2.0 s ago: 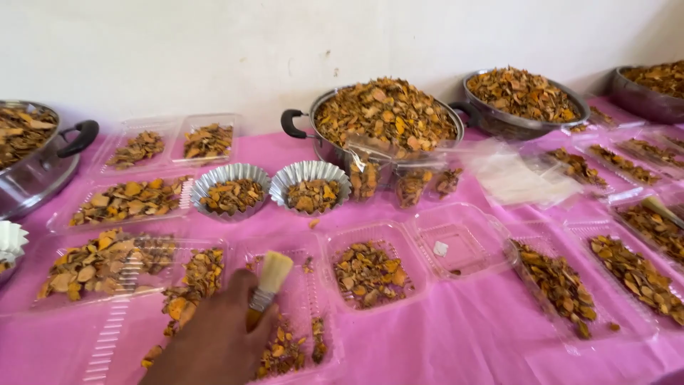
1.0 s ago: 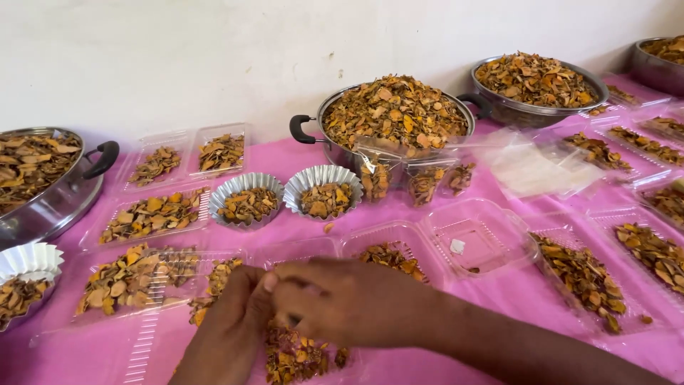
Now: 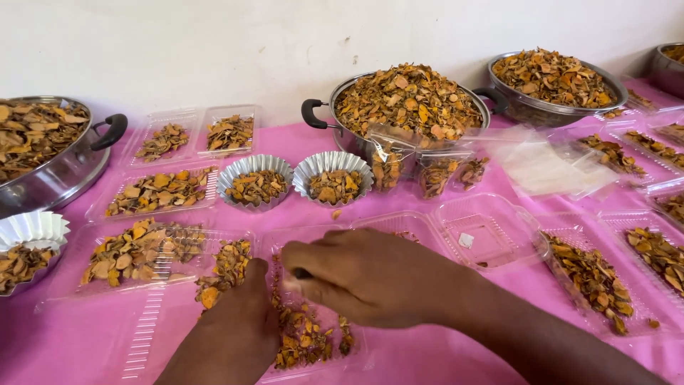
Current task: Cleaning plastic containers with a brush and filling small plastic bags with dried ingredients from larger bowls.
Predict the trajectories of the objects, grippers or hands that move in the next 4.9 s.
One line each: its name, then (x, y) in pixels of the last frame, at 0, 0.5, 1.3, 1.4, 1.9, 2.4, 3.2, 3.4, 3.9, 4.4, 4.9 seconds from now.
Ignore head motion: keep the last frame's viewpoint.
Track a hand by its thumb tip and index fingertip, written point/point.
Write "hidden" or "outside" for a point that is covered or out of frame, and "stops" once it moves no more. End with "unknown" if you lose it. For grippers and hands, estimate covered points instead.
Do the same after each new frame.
yellow-handled paintbrush: (299, 274) (275, 322) (325, 269) (341, 259) (358, 273) (368, 260) (380, 238) (368, 266) (396, 213) (417, 195) (341, 282)
left hand: (262, 320)/(270, 296) (270, 318)/(268, 292) (285, 310)/(283, 300) (300, 315)/(295, 306) (310, 362)/(298, 274) (302, 299)/(298, 308) (278, 263)/(276, 277) (268, 261)/(268, 269) (288, 255)/(294, 262) (383, 260)/(384, 255) (253, 254)/(252, 260)
right hand: (291, 293)/(300, 290) (258, 346)/(287, 341) (307, 238)/(322, 259) (327, 225)/(342, 248) (349, 242)/(356, 259) (372, 245)/(366, 246) (394, 246)/(378, 242) (384, 255)/(369, 256) (408, 208)/(398, 212) (429, 190)/(420, 189) (338, 292)/(325, 288)

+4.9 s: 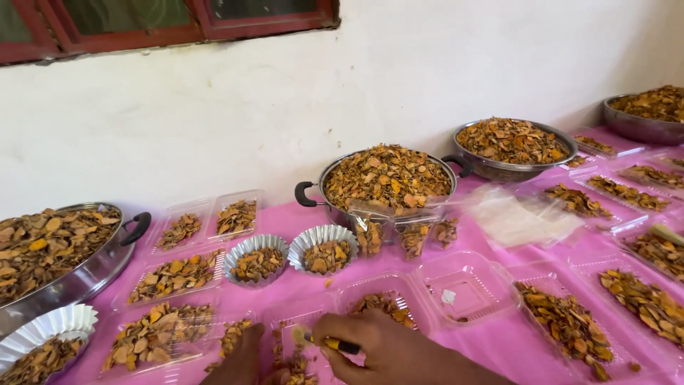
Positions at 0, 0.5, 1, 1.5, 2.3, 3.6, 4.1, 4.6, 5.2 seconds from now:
yellow-handled paintbrush: (328, 341) (333, 337) (329, 345) (318, 353) (336, 340) (314, 360) (308, 353) (309, 350) (329, 318)
left hand: (260, 323)/(261, 329) (274, 328)/(309, 328) (281, 333)/(281, 365) outside/(290, 338) outside unknown
right hand: (326, 351)/(315, 347) (328, 351)/(317, 350) (320, 358)/(314, 359) (313, 362)/(302, 362) (327, 344)/(332, 354) (300, 343)/(313, 358) (298, 344)/(310, 352) (305, 329)/(311, 348) (335, 291)/(329, 308)

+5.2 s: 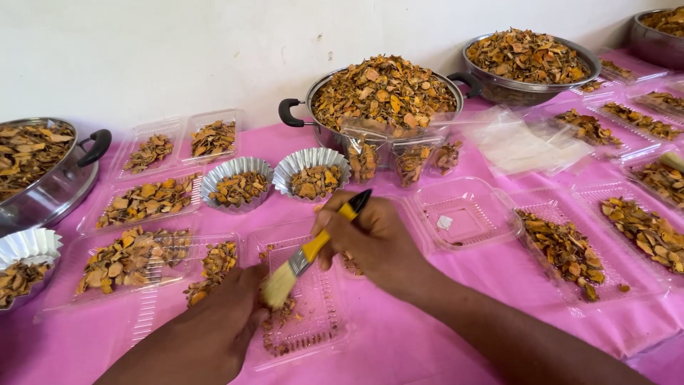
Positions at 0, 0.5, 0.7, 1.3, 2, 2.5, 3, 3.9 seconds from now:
yellow-handled paintbrush: (312, 248) (322, 239) (325, 242) (333, 235) (327, 228) (382, 170) (374, 186) (368, 180)
left hand: (267, 314)/(273, 274) (268, 315)/(281, 274) (267, 314)/(276, 309) (263, 278)/(262, 291) (252, 249)/(253, 272) (327, 231)/(326, 249) (330, 261)/(327, 273) (368, 316)/(362, 328)
right hand: (319, 218)/(313, 237) (322, 217)/(324, 230) (321, 221)/(327, 240) (351, 223)/(333, 229) (347, 218)/(331, 227) (398, 155)/(386, 166) (385, 169)/(371, 180) (378, 170)/(367, 177)

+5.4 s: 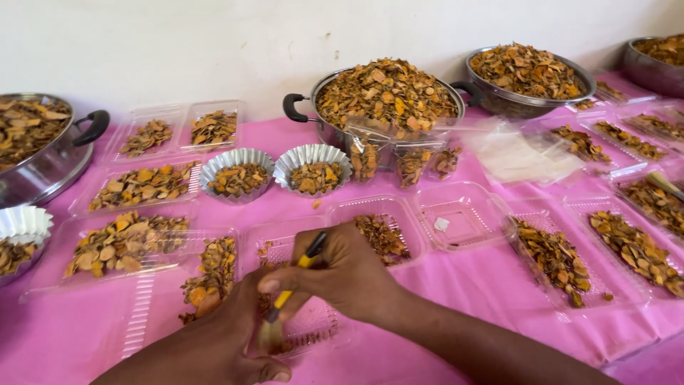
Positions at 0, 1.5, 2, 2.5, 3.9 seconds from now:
yellow-handled paintbrush: (286, 291) (320, 286) (328, 262) (327, 265) (333, 229)
left hand: (297, 371)/(281, 272) (284, 314)/(285, 279) (258, 319)/(274, 286) (254, 330)/(257, 308) (253, 242)/(241, 269)
right hand: (265, 282)/(302, 288) (299, 290)/(311, 293) (312, 265)/(326, 269) (312, 271)/(330, 272) (354, 233)/(331, 232)

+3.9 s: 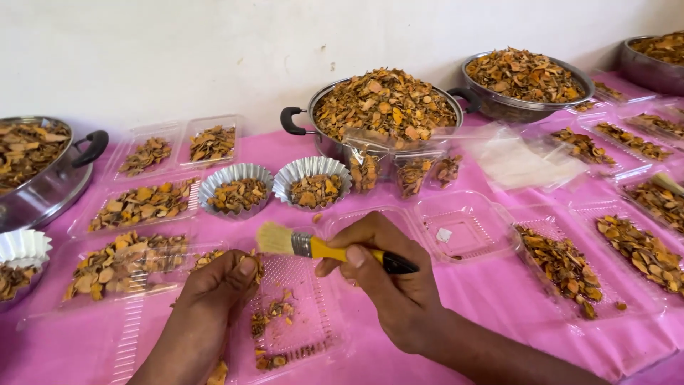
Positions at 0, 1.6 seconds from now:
yellow-handled paintbrush: (329, 250) (326, 329)
left hand: (252, 261)/(239, 290) (327, 238)/(327, 244)
right hand: (351, 255)/(328, 253) (356, 347)/(323, 350)

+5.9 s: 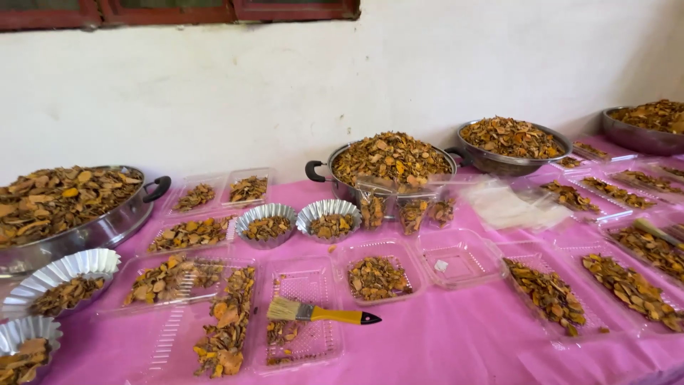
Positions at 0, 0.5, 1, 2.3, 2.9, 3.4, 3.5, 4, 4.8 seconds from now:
yellow-handled paintbrush: (324, 313) (324, 313) (324, 313) (330, 273) (317, 259) (306, 270) (309, 283) (310, 288) (311, 303)

